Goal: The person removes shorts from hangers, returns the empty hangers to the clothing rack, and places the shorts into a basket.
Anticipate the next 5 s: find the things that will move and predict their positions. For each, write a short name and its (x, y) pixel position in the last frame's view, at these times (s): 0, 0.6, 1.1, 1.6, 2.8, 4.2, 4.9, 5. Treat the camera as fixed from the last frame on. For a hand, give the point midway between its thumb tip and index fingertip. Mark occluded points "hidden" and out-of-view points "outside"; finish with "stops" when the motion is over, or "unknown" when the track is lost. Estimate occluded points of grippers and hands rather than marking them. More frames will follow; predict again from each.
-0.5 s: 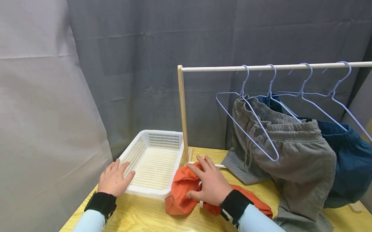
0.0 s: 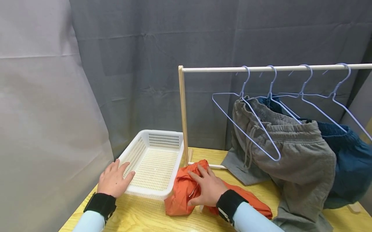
orange shorts: (188, 189) (187, 190) (188, 191) (190, 192) (191, 197) (195, 190) (185, 175) (182, 171)
right hand: (193, 185) (197, 185) (198, 184) (200, 183) (205, 182) (208, 169) (200, 154) (198, 150)

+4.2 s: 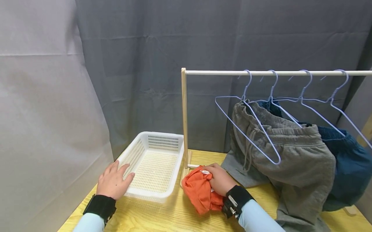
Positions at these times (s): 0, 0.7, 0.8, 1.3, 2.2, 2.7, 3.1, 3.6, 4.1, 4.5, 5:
orange shorts: (201, 191) (193, 175) (191, 171) (184, 155) (158, 124) (151, 143) (151, 155) (155, 164) (145, 177) (145, 178) (149, 177)
right hand: (208, 171) (201, 156) (199, 152) (194, 133) (169, 103) (163, 124) (163, 139) (168, 152) (158, 173) (158, 180) (156, 175)

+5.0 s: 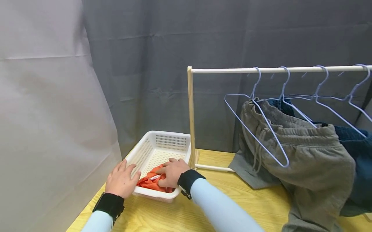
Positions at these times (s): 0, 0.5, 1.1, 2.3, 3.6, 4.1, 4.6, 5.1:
orange shorts: (153, 180) (148, 173) stops
left hand: (145, 167) (145, 168) (145, 168) (146, 167) (177, 158) (193, 132) (196, 115) (201, 114)
right hand: (163, 175) (163, 171) (182, 171) (252, 189) (270, 197) (273, 198) (272, 199) (273, 202)

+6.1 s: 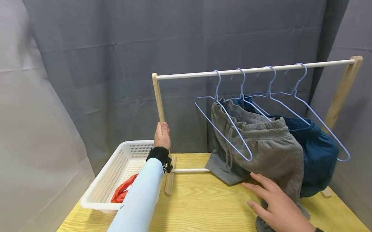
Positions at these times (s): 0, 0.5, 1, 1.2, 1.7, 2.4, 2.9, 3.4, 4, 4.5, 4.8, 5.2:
light blue wire hanger: (242, 97) (242, 97) (242, 97) (242, 97) (242, 97) (242, 97) (242, 97) (245, 96) (253, 87) (260, 83) stops
left hand: (172, 124) (173, 125) (173, 124) (173, 124) (173, 123) (173, 124) (173, 124) (173, 124) (173, 124) (173, 124) (171, 124) (171, 116)
right hand: (246, 190) (276, 170) (283, 145) (279, 134) (274, 125) (272, 124) (274, 126) (279, 123) (286, 118) (294, 116) stops

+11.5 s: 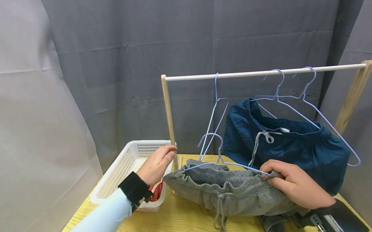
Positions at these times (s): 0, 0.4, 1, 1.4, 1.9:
left hand: (182, 150) (191, 162) (197, 168) stops

